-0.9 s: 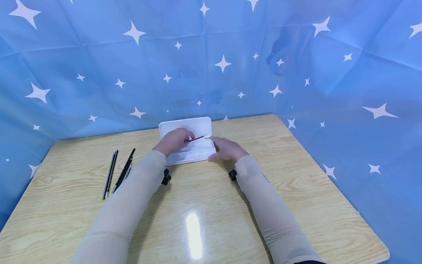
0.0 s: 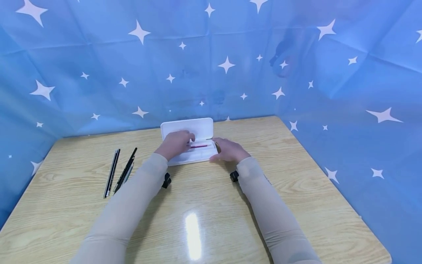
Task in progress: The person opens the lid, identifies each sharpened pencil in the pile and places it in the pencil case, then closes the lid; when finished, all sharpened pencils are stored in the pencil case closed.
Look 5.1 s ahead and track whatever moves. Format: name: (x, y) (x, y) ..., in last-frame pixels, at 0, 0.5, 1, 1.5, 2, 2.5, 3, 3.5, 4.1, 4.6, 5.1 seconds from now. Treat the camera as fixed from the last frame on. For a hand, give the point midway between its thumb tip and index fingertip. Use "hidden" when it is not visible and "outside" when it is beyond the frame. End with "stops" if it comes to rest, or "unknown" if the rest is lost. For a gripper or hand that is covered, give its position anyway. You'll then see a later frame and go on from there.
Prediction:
teal pencil: (127, 175) (127, 175) (127, 175) (127, 175) (127, 175) (135, 183) (132, 181) (129, 172) (124, 144) (122, 142) (121, 143)
left hand: (197, 145) (170, 142) (142, 150) (137, 157) (139, 166) (145, 179) (148, 173) (144, 160) (138, 139) (134, 135) (130, 131)

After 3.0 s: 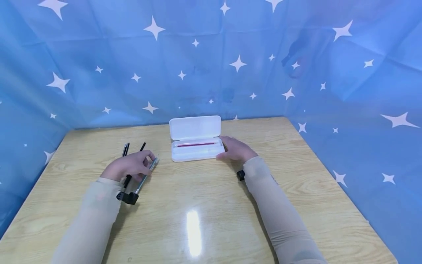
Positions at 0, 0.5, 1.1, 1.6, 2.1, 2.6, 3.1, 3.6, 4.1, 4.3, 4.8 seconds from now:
teal pencil: (146, 176) (143, 166) (140, 139) (138, 137) (137, 138) (137, 137) (143, 130) (165, 127) (179, 131) (183, 133) (186, 137)
left hand: (157, 168) (154, 155) (149, 135) (145, 130) (141, 126) (142, 128) (148, 122) (170, 120) (186, 126) (190, 128) (197, 133)

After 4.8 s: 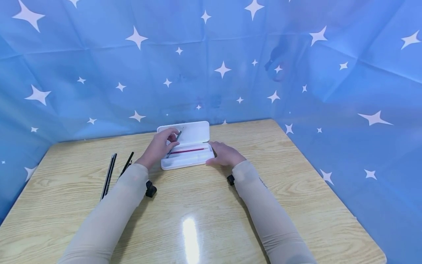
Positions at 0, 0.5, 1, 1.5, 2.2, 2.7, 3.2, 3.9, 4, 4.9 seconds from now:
teal pencil: (173, 143) (179, 148) (182, 151) (183, 152) stops
left hand: (184, 139) (191, 149) (192, 154) (192, 155) (179, 150) (152, 147) (133, 154) (134, 164) (132, 168) (131, 176)

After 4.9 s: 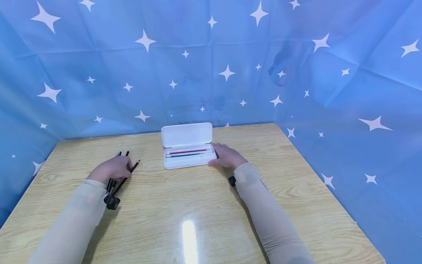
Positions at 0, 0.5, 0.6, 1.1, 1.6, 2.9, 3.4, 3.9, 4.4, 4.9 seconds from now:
black sharpened pencil: (126, 178) (126, 176) (125, 176) (124, 170) (127, 161) (139, 141) (147, 135) (156, 134) (163, 133) (165, 136)
left hand: (136, 174) (136, 173) (135, 172) (136, 168) (138, 156) (146, 134) (152, 130) (160, 127) (168, 129) (170, 131)

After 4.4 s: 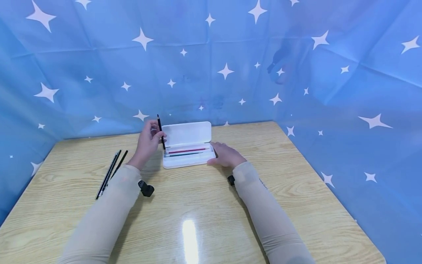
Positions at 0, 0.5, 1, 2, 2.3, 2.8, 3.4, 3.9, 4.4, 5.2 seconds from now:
black sharpened pencil: (162, 133) (163, 135) (164, 136) (185, 143) (189, 147) (189, 152) stops
left hand: (166, 129) (169, 131) (170, 131) (195, 143) (198, 148) (196, 148) (176, 131) (168, 127) (167, 130) (169, 138)

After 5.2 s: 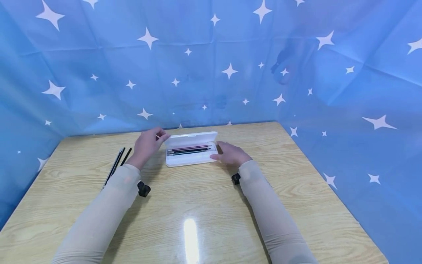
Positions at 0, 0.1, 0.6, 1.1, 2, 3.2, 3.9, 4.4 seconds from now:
left hand: (173, 137) (173, 138) (173, 142) (174, 146) (176, 152) stops
right hand: (218, 148) (220, 144) (220, 135) (219, 141) (217, 148) (215, 152) stops

